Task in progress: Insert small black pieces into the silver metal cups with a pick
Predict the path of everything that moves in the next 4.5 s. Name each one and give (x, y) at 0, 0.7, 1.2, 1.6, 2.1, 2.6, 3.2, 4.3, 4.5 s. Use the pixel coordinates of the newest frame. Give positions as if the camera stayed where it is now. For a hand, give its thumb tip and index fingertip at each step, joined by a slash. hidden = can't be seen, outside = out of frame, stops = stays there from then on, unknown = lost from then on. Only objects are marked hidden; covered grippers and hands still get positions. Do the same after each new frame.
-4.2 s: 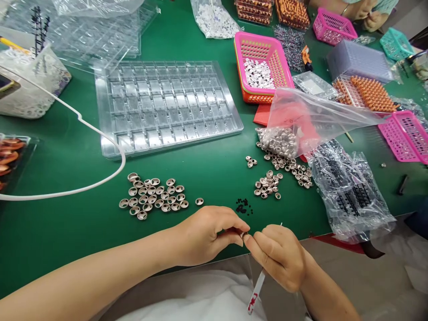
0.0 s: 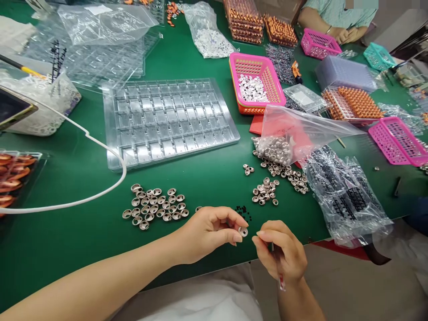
metal tweezers with red mark: (278, 261) (271, 256) (270, 259) (261, 275) (264, 287) (265, 288) (252, 264) (301, 228) (293, 226)
silver metal cup: (243, 232) (245, 235) (245, 236) (245, 243) (245, 249) (246, 248) (238, 239) (197, 216) (197, 216)
left hand: (243, 239)/(245, 232) (245, 243)/(245, 235) (245, 245)/(245, 238) (245, 248)/(249, 246) (246, 252)/(251, 255) (244, 249)/(250, 254) (235, 244)/(241, 246) (245, 173)/(245, 175) (247, 176)/(246, 177)
right hand: (257, 237)/(259, 237) (252, 238)/(253, 237) (254, 240)/(251, 240) (257, 257)/(245, 250) (262, 268)/(243, 258) (262, 268)/(240, 256) (246, 248)/(242, 256) (293, 226)/(282, 221) (288, 226)/(277, 219)

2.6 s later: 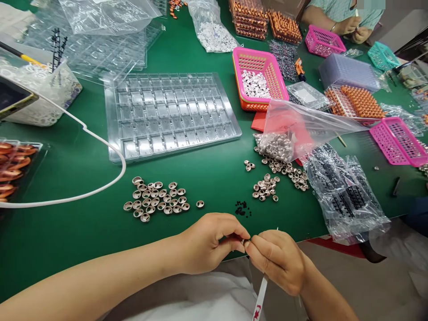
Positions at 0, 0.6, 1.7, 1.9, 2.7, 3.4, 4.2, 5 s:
metal tweezers with red mark: (265, 280) (252, 257) (301, 223) (293, 221) (287, 222) (281, 229) (275, 226) (273, 226)
silver metal cup: (245, 242) (238, 233) (198, 210) (198, 210) hidden hidden hidden hidden
silver metal cup: (248, 168) (248, 168) (252, 166) (251, 169) (230, 207) (229, 204) stops
left hand: (244, 243)/(250, 247) (235, 238)/(241, 240) (246, 170)/(245, 171) (248, 172)/(247, 173) (227, 209)/(235, 208) (229, 208)/(234, 205) stops
right hand: (262, 261)/(241, 249) (246, 242)/(242, 249) (293, 222)/(282, 216) (288, 221)/(277, 214) (279, 220)/(272, 220) (262, 224)/(263, 217) (255, 217)/(254, 215) (254, 216)/(253, 215)

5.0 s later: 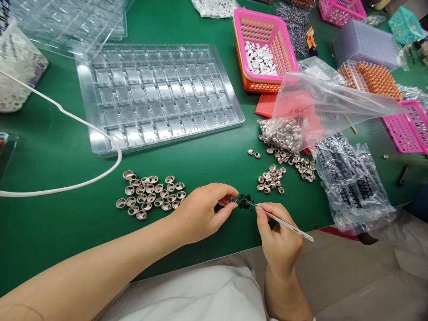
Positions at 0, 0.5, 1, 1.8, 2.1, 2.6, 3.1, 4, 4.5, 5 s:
metal tweezers with red mark: (280, 221) (276, 224) (278, 224) (295, 233) (292, 238) (294, 242) (287, 247) (282, 251) (281, 255) (274, 260)
silver metal cup: (233, 198) (233, 198) (233, 199) (235, 202) (239, 207) (240, 209) (240, 214) (241, 210) (240, 210) (243, 216)
small black piece: hidden hidden hidden (250, 203) (245, 208) (243, 210) (243, 211) (242, 213) (242, 212) (244, 217)
left hand: (233, 203)/(238, 199) (234, 203)/(237, 199) (234, 203)/(237, 199) (236, 207)/(239, 201) (240, 213)/(241, 207) (235, 212)/(251, 209) (235, 216)/(254, 213) (238, 216)/(244, 213) (239, 213)/(244, 212) (243, 219)/(249, 217)
right hand: (259, 210)/(258, 209) (256, 211)/(257, 208) (257, 211)/(258, 209) (269, 217)/(272, 217) (263, 221)/(267, 222) (266, 226)/(270, 227) (259, 230)/(261, 229) (256, 232)/(260, 231) (255, 232)/(258, 232) unknown

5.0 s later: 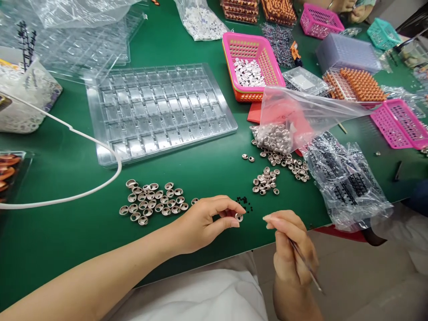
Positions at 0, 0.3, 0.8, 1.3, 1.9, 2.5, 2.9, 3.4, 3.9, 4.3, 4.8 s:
metal tweezers with red mark: (269, 257) (266, 260) (256, 258) (256, 266) (257, 273) (258, 275) (258, 274) (262, 258) (326, 249) (312, 241) (290, 265)
silver metal cup: (239, 217) (241, 226) (241, 231) (242, 234) (243, 236) (243, 238) (242, 237) (242, 229) (242, 226) (241, 223) (243, 228)
small black piece: (239, 218) (242, 227) hidden hidden hidden hidden hidden hidden hidden hidden hidden
left hand: (239, 220)/(245, 218) (241, 229)/(248, 226) (243, 234)/(250, 232) (243, 235)/(251, 235) (245, 237)/(251, 237) (246, 240)/(252, 240) (246, 238)/(250, 237) (242, 234)/(248, 227) (243, 235)/(246, 226) (242, 232)/(245, 224) (243, 234)/(249, 228)

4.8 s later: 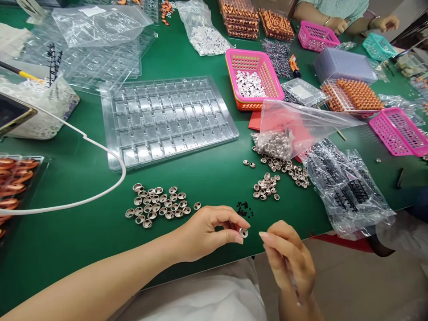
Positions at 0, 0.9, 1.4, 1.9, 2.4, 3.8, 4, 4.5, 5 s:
metal tweezers with red mark: (290, 270) (262, 279) (260, 282) (263, 280) (290, 272) (267, 285) (268, 288) (272, 289) (268, 289)
silver metal cup: (243, 233) (244, 244) (243, 247) (244, 244) (244, 236) (245, 248) (245, 252) stops
left hand: (243, 239)/(249, 233) (247, 247)/(254, 246) (245, 248)/(254, 250) (246, 247)/(253, 246) (245, 242)/(250, 236) (249, 252)/(254, 250) (249, 256)/(257, 253) stops
right hand: (268, 245)/(261, 239) (264, 267)/(240, 253) (258, 262)/(239, 254) (258, 258)/(242, 250) (260, 246)/(260, 242) (257, 261)/(244, 254) (261, 267)/(244, 258) (263, 271)/(246, 266) (262, 274)/(242, 264)

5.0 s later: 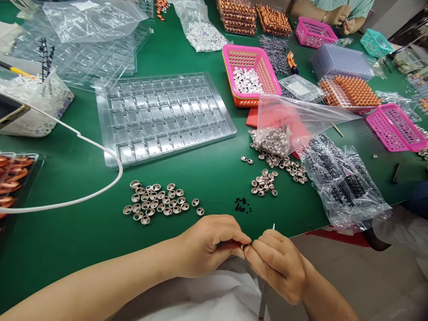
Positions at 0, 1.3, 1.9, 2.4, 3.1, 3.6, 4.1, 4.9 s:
metal tweezers with red mark: (265, 281) (292, 257) (274, 241) (275, 264) (267, 272) (267, 269) (323, 230) (308, 218)
silver metal cup: (243, 247) (242, 230) (241, 225) (243, 228) (242, 239) (235, 227) (200, 203) hidden
left hand: (246, 250)/(254, 250) (243, 237)/(246, 229) (242, 234)/(243, 225) (244, 237)/(245, 229) (244, 241)/(249, 244) (234, 230)/(238, 231) (205, 205)/(202, 199) (253, 190)/(251, 194)
right hand: (260, 267)/(241, 258) (262, 229)/(266, 224) (263, 216)/(264, 212) (256, 233)/(255, 232) (249, 247)/(242, 248) (249, 242)/(243, 239) (314, 221)/(294, 215) (314, 217)/(293, 210)

